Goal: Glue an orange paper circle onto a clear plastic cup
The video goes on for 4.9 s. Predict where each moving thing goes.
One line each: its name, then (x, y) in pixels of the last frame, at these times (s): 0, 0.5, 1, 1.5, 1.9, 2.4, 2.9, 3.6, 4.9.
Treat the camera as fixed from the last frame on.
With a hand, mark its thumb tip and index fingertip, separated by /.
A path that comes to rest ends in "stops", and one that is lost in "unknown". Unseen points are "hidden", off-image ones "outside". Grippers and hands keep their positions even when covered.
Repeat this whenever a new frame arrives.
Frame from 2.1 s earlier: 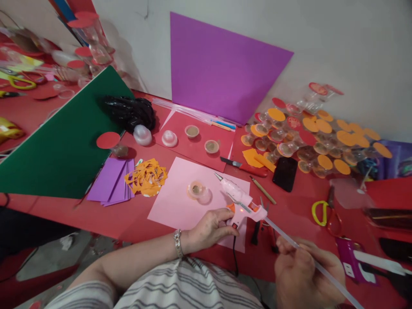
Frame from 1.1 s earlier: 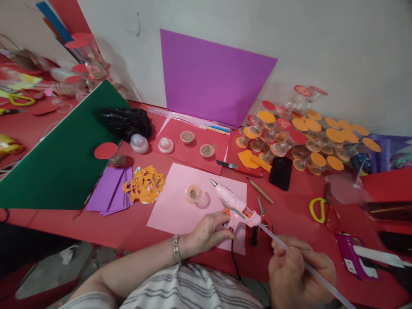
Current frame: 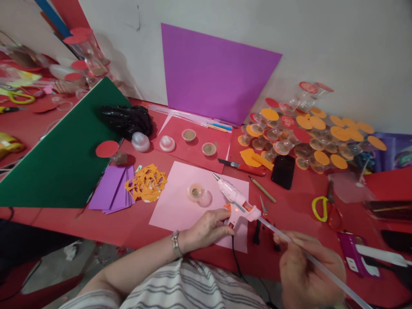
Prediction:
pink hot glue gun: (236, 202) (237, 203) (237, 203) (236, 201) (235, 199) (245, 211) (244, 221) (241, 226) (244, 220)
long translucent glue stick: (310, 258) (307, 262) (306, 260) (303, 260) (290, 258) (292, 248) (288, 257) (284, 255) (287, 249)
left hand: (241, 234)/(226, 231) (242, 234)/(230, 232) (241, 235)/(230, 233) (241, 236)/(228, 233) (238, 237)/(233, 232) (244, 257)/(242, 238) (194, 209)/(188, 199) (203, 201)/(197, 191) (198, 199)/(198, 193)
right hand: (287, 240)/(288, 245) (284, 247)/(285, 250) (288, 245)/(283, 250) (277, 241)/(280, 249) (274, 248)/(280, 240) (233, 226)/(231, 225) (237, 246)/(233, 234) (236, 247)/(232, 238) (237, 242)/(238, 239)

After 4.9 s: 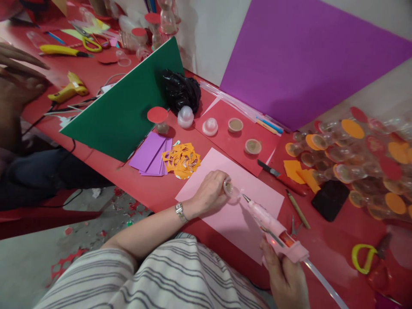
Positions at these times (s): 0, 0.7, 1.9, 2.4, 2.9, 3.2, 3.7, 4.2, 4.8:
right hand: (262, 249)/(257, 244) (266, 252)/(255, 245) (263, 245)/(255, 243) (260, 256)/(260, 239) (260, 259)/(261, 243) (260, 259)/(259, 248) (263, 252)/(261, 245) (266, 246)/(264, 241) (265, 254)/(263, 243)

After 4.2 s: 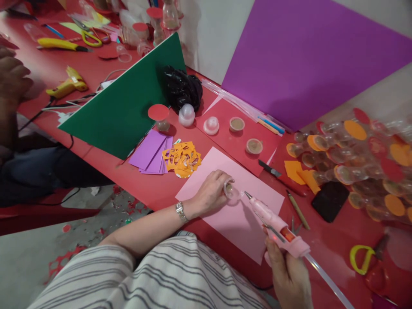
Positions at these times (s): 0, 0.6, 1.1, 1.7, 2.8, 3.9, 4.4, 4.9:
pink hot glue gun: (276, 226) (274, 230) (278, 230) (273, 233) (274, 234) (272, 235) (271, 239) (272, 239)
long translucent glue stick: (329, 281) (326, 284) (326, 283) (321, 283) (323, 282) (315, 285) (313, 288) (316, 287)
right hand: (267, 246)/(264, 241) (265, 254)/(263, 243) (268, 250)/(265, 236) (269, 251)/(263, 244) (268, 255)/(268, 249) (266, 258)/(265, 241) (264, 266)/(263, 251) (262, 264)/(263, 251)

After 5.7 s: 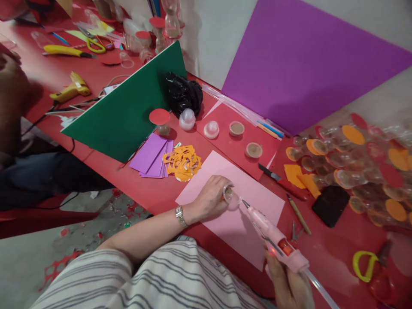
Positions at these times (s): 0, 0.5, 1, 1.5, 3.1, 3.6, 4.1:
left hand: (227, 197)/(233, 190) (227, 198)/(234, 190) (226, 199)/(234, 191) (228, 198)/(235, 190) (229, 200)/(233, 191) (231, 197)/(231, 193) (221, 200)/(225, 185)

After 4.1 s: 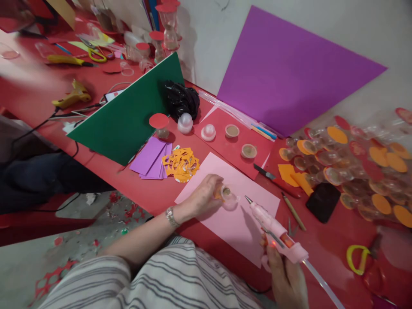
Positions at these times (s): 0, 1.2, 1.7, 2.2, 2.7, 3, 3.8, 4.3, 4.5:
pink hot glue gun: hidden (278, 236) (277, 231) (277, 234) (275, 231) (279, 229) (289, 246) (270, 243) (270, 244)
long translucent glue stick: hidden outside (354, 305) (353, 308) (346, 305) (341, 302) (328, 298) (317, 289) (316, 289)
left hand: (219, 200)/(223, 184) (279, 277)/(278, 258) (281, 271)/(276, 246) (280, 274)/(274, 256) (276, 270)/(272, 254) (274, 266)/(268, 241) (246, 288)/(251, 250) (224, 206)/(222, 184) (228, 203)/(226, 185)

